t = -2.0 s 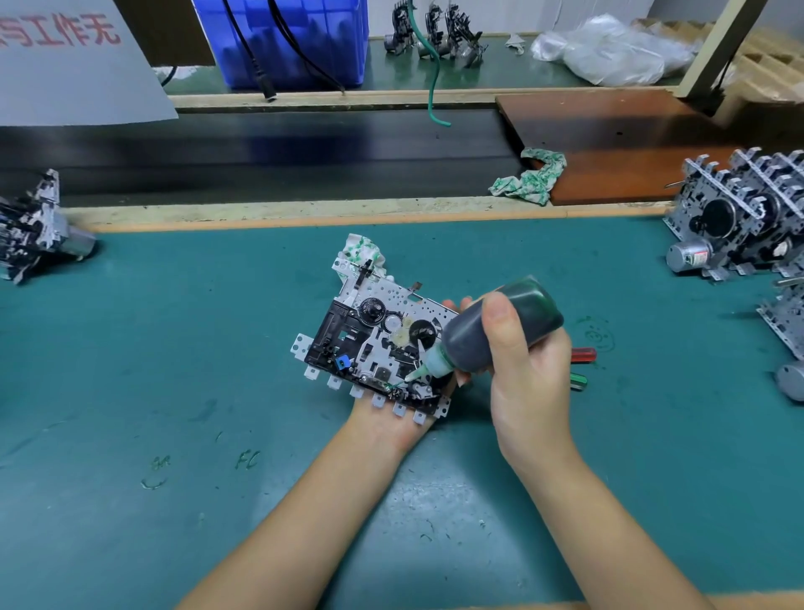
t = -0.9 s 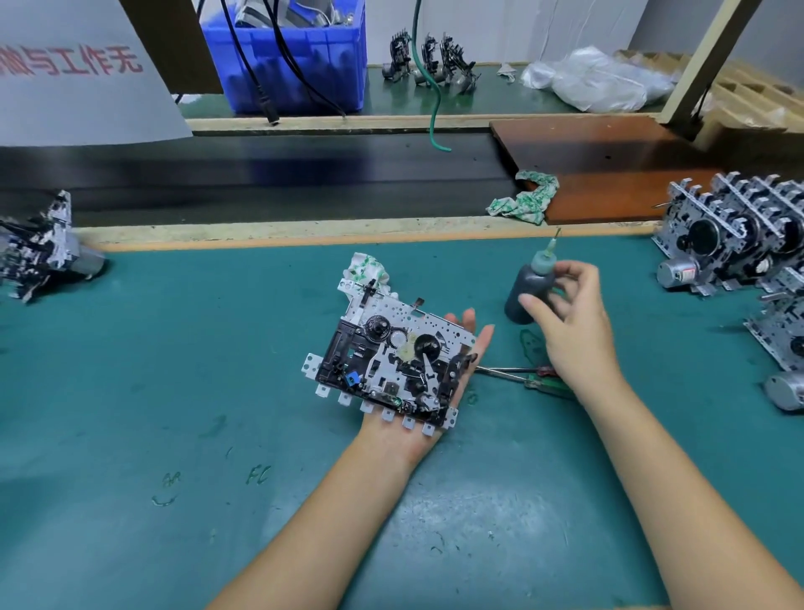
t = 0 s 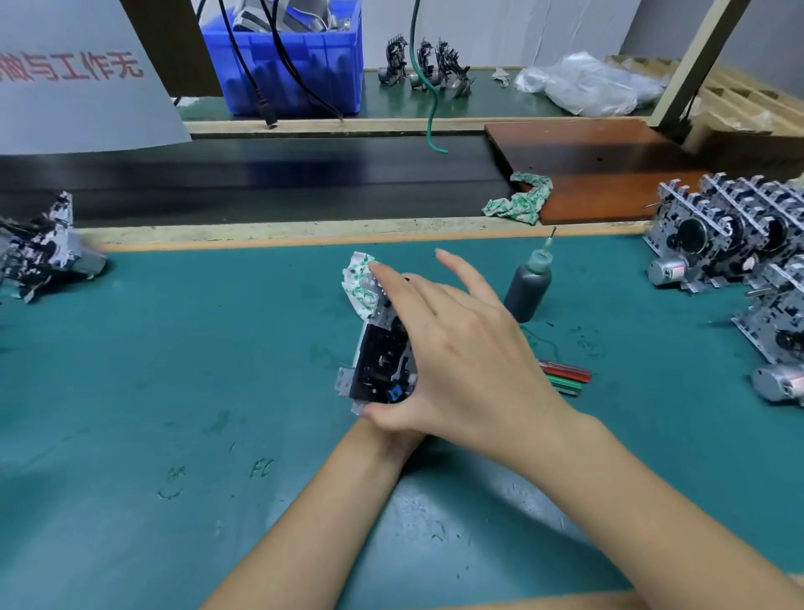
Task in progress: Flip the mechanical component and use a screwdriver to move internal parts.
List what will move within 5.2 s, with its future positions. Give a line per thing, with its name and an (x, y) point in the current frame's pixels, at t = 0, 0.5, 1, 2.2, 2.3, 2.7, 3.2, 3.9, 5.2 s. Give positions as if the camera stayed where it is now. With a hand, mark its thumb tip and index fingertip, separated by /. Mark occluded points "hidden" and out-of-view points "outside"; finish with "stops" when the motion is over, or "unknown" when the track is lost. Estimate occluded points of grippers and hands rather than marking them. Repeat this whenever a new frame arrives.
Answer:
metal cassette mechanism: (383, 355) (432, 362) (389, 338) (422, 364) (423, 364) (423, 365) (422, 363) (410, 346) (449, 382)
green-handled screwdriver: (555, 382) (521, 365) (496, 353) (530, 412) (533, 413) (535, 414) (541, 406) (510, 346) (559, 357)
right hand: (361, 408)/(381, 268) (499, 328)/(397, 309) (485, 343)/(488, 345) (458, 363)/(503, 410) (457, 365)/(507, 414) (457, 366)/(513, 404) (465, 352)/(519, 402) (486, 342)/(491, 354) (478, 438)/(524, 413)

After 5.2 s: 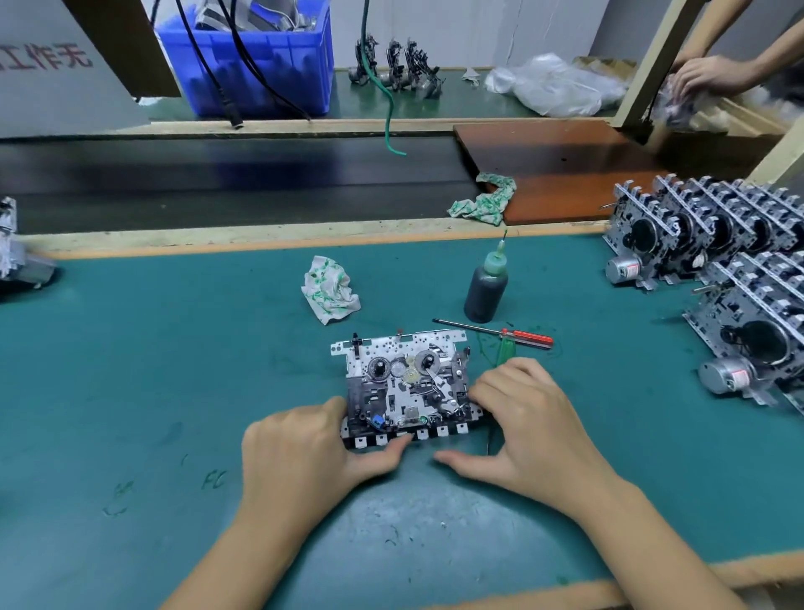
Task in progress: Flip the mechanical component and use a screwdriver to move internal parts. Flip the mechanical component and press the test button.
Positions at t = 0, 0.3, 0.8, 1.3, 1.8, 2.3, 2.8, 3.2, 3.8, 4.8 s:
metal cassette mechanism: (406, 385) (408, 387) (409, 388) (410, 387) (406, 389) (415, 394) (408, 391) (411, 396) (408, 431) (424, 409)
left hand: (404, 437)/(330, 456) (409, 462)/(331, 443) (405, 445)/(337, 443) (393, 452)/(333, 446) (401, 442)/(324, 452) (415, 482)/(339, 458) (406, 461)/(343, 446) (406, 466)/(340, 455) (334, 400)/(318, 461) (416, 379)/(433, 366)
right hand: (433, 441)/(481, 413) (438, 431)/(483, 417) (437, 420)/(488, 415) (439, 422)/(489, 415) (435, 432)/(483, 420) (434, 432)/(490, 419) (444, 432)/(486, 423) (437, 439)/(486, 421) (463, 383)/(504, 444) (419, 417)/(423, 373)

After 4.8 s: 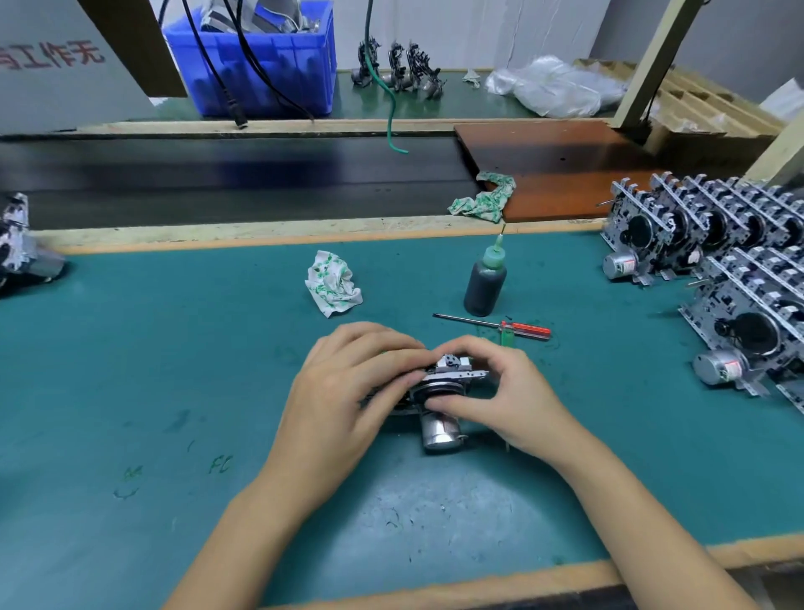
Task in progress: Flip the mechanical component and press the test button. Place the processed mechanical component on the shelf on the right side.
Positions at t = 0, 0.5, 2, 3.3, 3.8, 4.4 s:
metal cassette mechanism: (425, 395) (426, 397) (426, 394) (769, 411) (772, 424) (757, 418)
left hand: (417, 365)/(434, 354) (411, 364)/(440, 350) (417, 368)/(448, 343) outside outside (375, 378)/(400, 380)
right hand: (420, 404)/(424, 362) (418, 406)/(428, 369) (454, 381)/(451, 354) outside outside (371, 376)/(392, 370)

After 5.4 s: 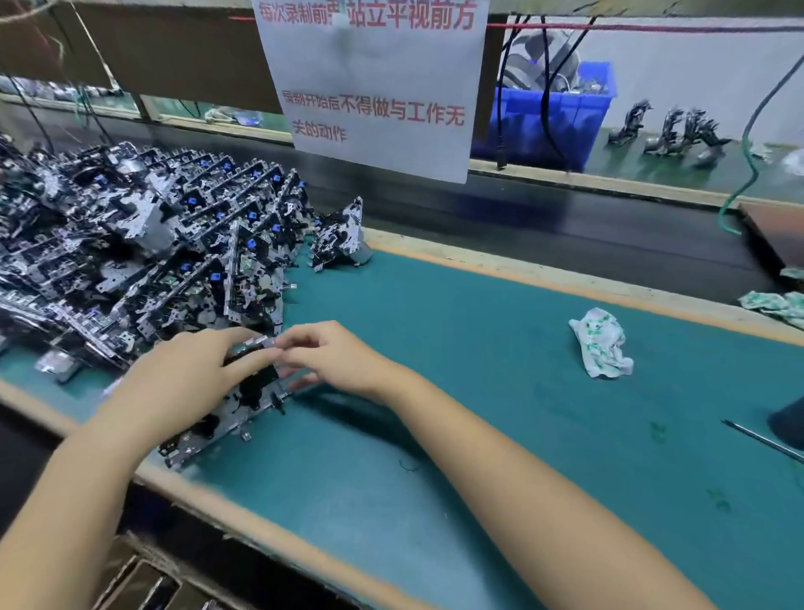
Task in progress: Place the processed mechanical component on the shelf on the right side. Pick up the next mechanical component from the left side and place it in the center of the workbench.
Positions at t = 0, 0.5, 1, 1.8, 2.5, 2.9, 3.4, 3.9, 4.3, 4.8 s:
metal cassette mechanism: (229, 402) (377, 400) (758, 457) (754, 528) (796, 538) (793, 536) (788, 538) (789, 540) (751, 518) (796, 476)
left hand: (283, 347)/(274, 340) (440, 329)/(436, 340) outside outside outside/(797, 451) outside/(792, 449) outside/(784, 442) outside/(789, 444) (730, 601)/(750, 420) (765, 493)/(686, 393)
right hand: (284, 358)/(263, 356) (413, 371)/(422, 355) outside outside outside outside outside outside (754, 609)/(721, 428) outside/(738, 467)

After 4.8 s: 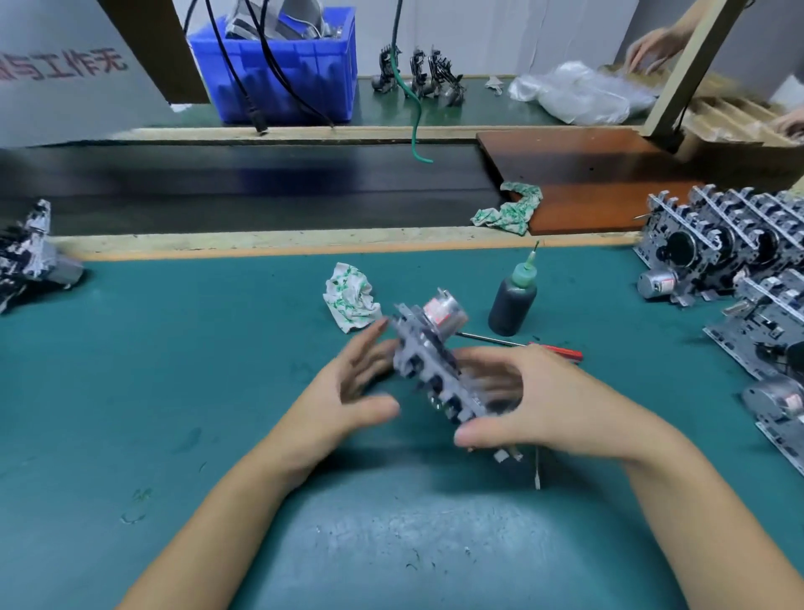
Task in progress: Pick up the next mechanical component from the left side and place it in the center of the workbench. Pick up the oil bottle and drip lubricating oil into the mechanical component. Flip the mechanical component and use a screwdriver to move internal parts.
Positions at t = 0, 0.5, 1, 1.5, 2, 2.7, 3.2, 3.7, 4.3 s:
metal cassette mechanism: (450, 375) (395, 373) stops
green-handled screwdriver: (536, 455) (536, 455) (536, 455) (536, 455) (536, 455) (536, 455) (536, 455) (536, 455) (542, 419)
left hand: (402, 409)/(402, 323) (356, 304)/(446, 324) (339, 309)/(431, 340) (356, 315)/(431, 340) (355, 318)/(432, 342) (356, 315)/(430, 338) (355, 317)/(431, 343) (346, 312)/(432, 343) (353, 314)/(430, 342)
right hand: (452, 448)/(427, 380) (463, 345)/(441, 375) (487, 296)/(500, 294) (522, 281)/(516, 289) (510, 284)/(530, 322) (503, 290)/(521, 329) (502, 287)/(509, 318) (494, 308)/(525, 284) (549, 406)/(514, 403)

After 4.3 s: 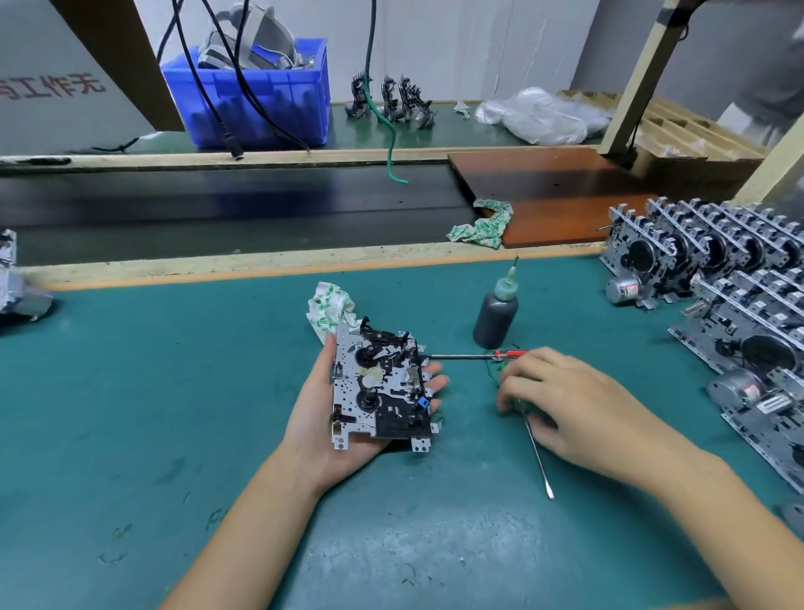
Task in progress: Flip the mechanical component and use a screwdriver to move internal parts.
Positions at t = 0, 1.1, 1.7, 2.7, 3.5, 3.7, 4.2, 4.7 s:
metal cassette mechanism: (382, 386) (381, 387) (381, 387) (386, 390) (374, 369) (376, 369) (381, 392) (381, 391)
green-handled screwdriver: (526, 421) (478, 429) (481, 432) (491, 434) (512, 395) (508, 402) (502, 427) (500, 440)
left hand: (338, 330)/(415, 355) (340, 330)/(414, 352) (345, 327)/(413, 353) (348, 330)/(421, 362) (329, 322)/(403, 342) (324, 323)/(404, 343) (335, 328)/(418, 357) (345, 332)/(421, 363)
right hand: (532, 411)/(499, 409) (419, 389)/(450, 429) (413, 384)/(442, 434) (412, 386)/(480, 432) (466, 346)/(457, 372) (456, 355)/(449, 384) (419, 377)/(443, 434) (412, 389)/(451, 449)

